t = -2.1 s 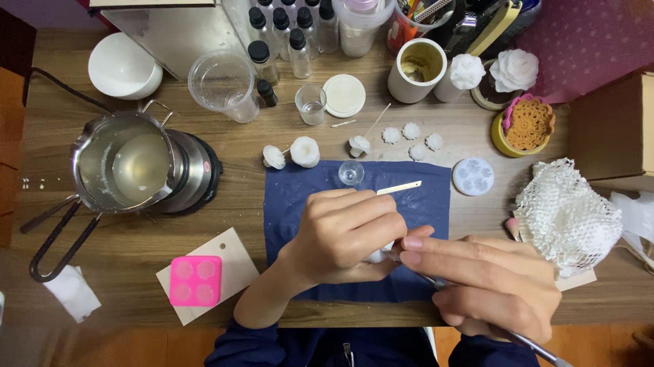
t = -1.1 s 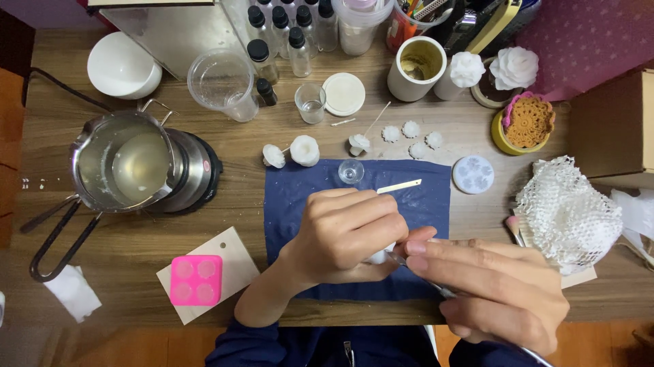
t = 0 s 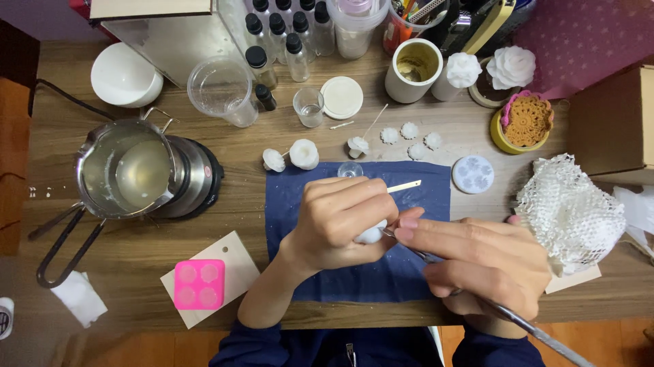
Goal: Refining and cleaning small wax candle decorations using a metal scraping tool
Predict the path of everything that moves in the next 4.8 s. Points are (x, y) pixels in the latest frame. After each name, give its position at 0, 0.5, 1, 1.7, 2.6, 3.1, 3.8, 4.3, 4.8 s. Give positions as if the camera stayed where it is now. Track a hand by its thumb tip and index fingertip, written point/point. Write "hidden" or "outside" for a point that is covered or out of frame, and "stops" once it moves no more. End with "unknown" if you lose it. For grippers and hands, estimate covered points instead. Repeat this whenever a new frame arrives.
small white wax candle piece: (371, 232) (369, 233) (368, 227) (383, 222) (382, 234) (379, 230) (349, 238) (332, 241) (352, 226)
metal scraping tool: (490, 302) (491, 302) (490, 302) (511, 301) (512, 305) (507, 301) (570, 295) (588, 277) (645, 257)
left hand: (420, 212)/(382, 224) (421, 212)/(385, 227) (424, 213)/(387, 227) (423, 224)/(410, 209) (429, 232)/(391, 229) (422, 226)/(389, 227) (378, 245)/(354, 224) (344, 255)/(341, 239) (361, 241)/(357, 215)
right hand: (439, 268)/(434, 274) (444, 280)/(435, 273) (442, 279)/(437, 274) (477, 299)/(462, 282) (474, 301)/(460, 286) (468, 287)/(456, 278) (542, 295)/(498, 250) (547, 267)/(476, 215) (606, 227)/(538, 215)

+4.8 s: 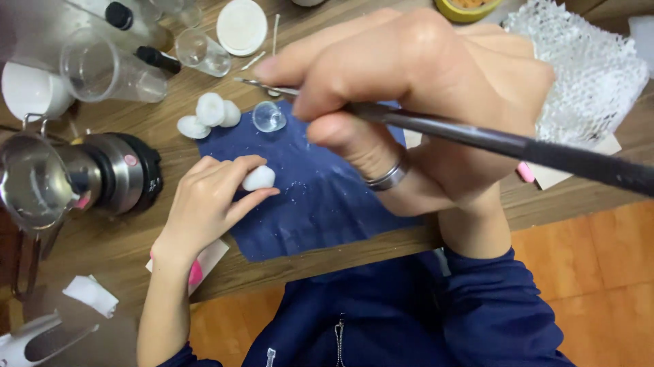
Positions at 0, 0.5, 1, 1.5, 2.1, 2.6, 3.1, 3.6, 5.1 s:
small white wax candle piece: (259, 179) (257, 170) (253, 170) (239, 179) (270, 163) (280, 162) (271, 163) (245, 171) (263, 170)
metal scraping tool: (460, 133) (452, 120) (433, 103) (382, 57) (405, 53) (435, 58) (397, 28) (360, 72) (364, 168)
left hand: (275, 193)/(261, 166) (269, 180)/(270, 153) (264, 185)/(263, 157) (247, 185)/(240, 165) (279, 170)/(277, 151) (288, 166)/(288, 149) (278, 169)/(277, 150) (263, 185)/(246, 156) (251, 173)/(252, 155)
right hand: (331, 106)/(319, 113) (327, 68)/(331, 77) (318, 82)/(334, 83) (267, 76)/(270, 70) (317, 61)/(312, 56) (359, 62)/(352, 57) (332, 75)/(326, 64) (295, 93)/(303, 89) (312, 162)/(307, 174)

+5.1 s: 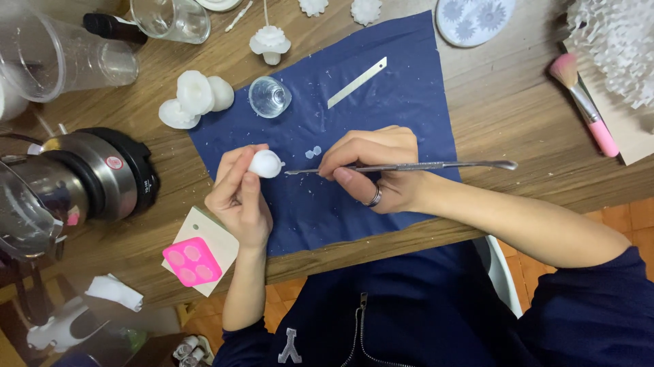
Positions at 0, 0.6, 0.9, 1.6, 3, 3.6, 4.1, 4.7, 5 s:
small white wax candle piece: (266, 164) (270, 165) (279, 167) (277, 167) (286, 166) stops
metal scraping tool: (401, 167) (398, 168) (399, 176) (399, 183) (408, 178) (403, 182) stops
left hand: (253, 170)/(250, 147) (282, 171)/(258, 148) (291, 172)/(269, 153) (288, 170)/(265, 149) (292, 167)/(279, 153) (288, 174)/(283, 157) (292, 172)/(290, 161) stops

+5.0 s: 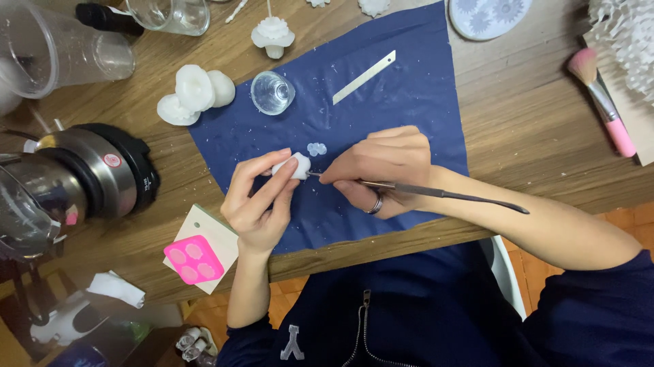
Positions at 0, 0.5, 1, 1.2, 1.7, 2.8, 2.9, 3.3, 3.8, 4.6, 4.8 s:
left hand: (295, 173)/(297, 162) (300, 174)/(302, 163) (296, 174)/(297, 164) (299, 175)/(301, 164) (296, 172)/(298, 163) (295, 173)/(286, 152) (294, 174)/(287, 153) (289, 180)/(286, 159) (297, 179)/(291, 166) (297, 182)/(296, 172) (295, 184)/(295, 171)
right hand: (335, 175)/(325, 184) (337, 173)/(327, 181) (339, 176)/(329, 184) (338, 176)/(329, 185) (342, 170)/(328, 178) (329, 175)/(327, 188) (329, 177)/(327, 190) (329, 189)/(324, 198) (327, 190)/(323, 198) (331, 190)/(329, 195) (329, 187)/(329, 195)

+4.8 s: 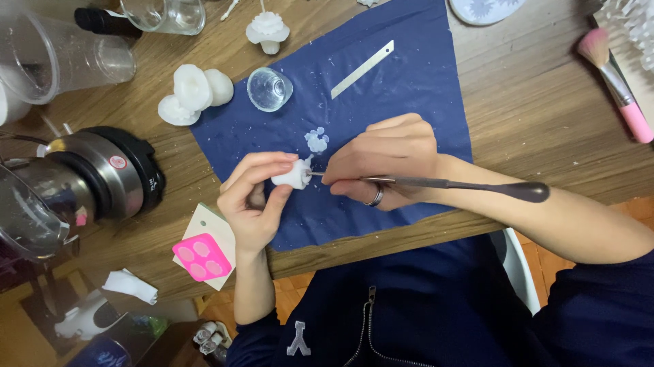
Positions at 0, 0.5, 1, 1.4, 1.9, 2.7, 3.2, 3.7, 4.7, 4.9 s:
metal scraping tool: (421, 182) (418, 159) (411, 147) (424, 148) (432, 168) (340, 158) (338, 162) (342, 161) stops
small scrap lump of wax: hidden hidden (310, 175) (311, 175) (307, 163) (307, 164) (305, 160) (308, 161) stops
left hand: (294, 180)/(294, 167) (292, 180)/(294, 166) (290, 178)/(291, 167) (287, 177)/(290, 165) (280, 172)/(282, 155) (283, 170)/(284, 155) (280, 169)/(285, 156) (283, 170)/(290, 159) stops
right hand: (325, 182)/(327, 191) (324, 174)/(324, 179) (320, 165)/(317, 169) (330, 165)/(328, 171) (343, 168)/(333, 177) (309, 166)/(313, 160) (311, 156)/(314, 168) (312, 162)/(315, 170) (314, 166)/(323, 176) (313, 165)/(324, 175)

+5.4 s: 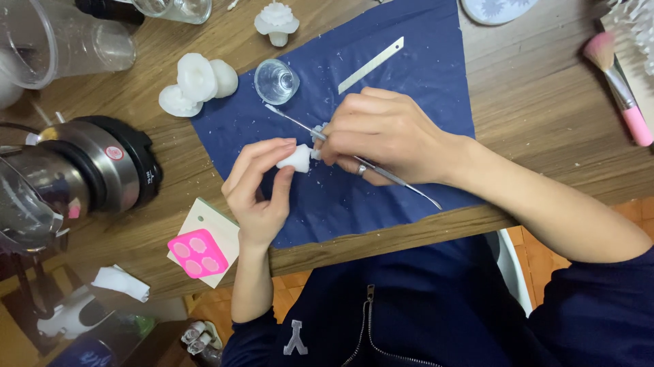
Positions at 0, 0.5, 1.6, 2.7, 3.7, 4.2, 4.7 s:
small white wax candle piece: (295, 159) (292, 152) (274, 141) (281, 143) stops
metal scraping tool: (354, 156) (355, 152) (358, 141) (290, 74) (285, 188) (360, 182) (390, 198)
small scrap lump of wax: (316, 154) hidden hidden (348, 133) stops
left hand: (292, 161)/(295, 147) (288, 154)/(291, 140) (279, 152)/(253, 123) (290, 159)/(262, 124) (272, 187)/(264, 186) (19, 285)/(56, 255) (23, 234)/(8, 228)
right hand: (329, 149)/(334, 161) (333, 143)/(334, 154) (335, 150)/(358, 135) (269, 85)/(298, 96) (260, 203)/(289, 202) (325, 206)/(358, 192) (348, 214)/(378, 203)

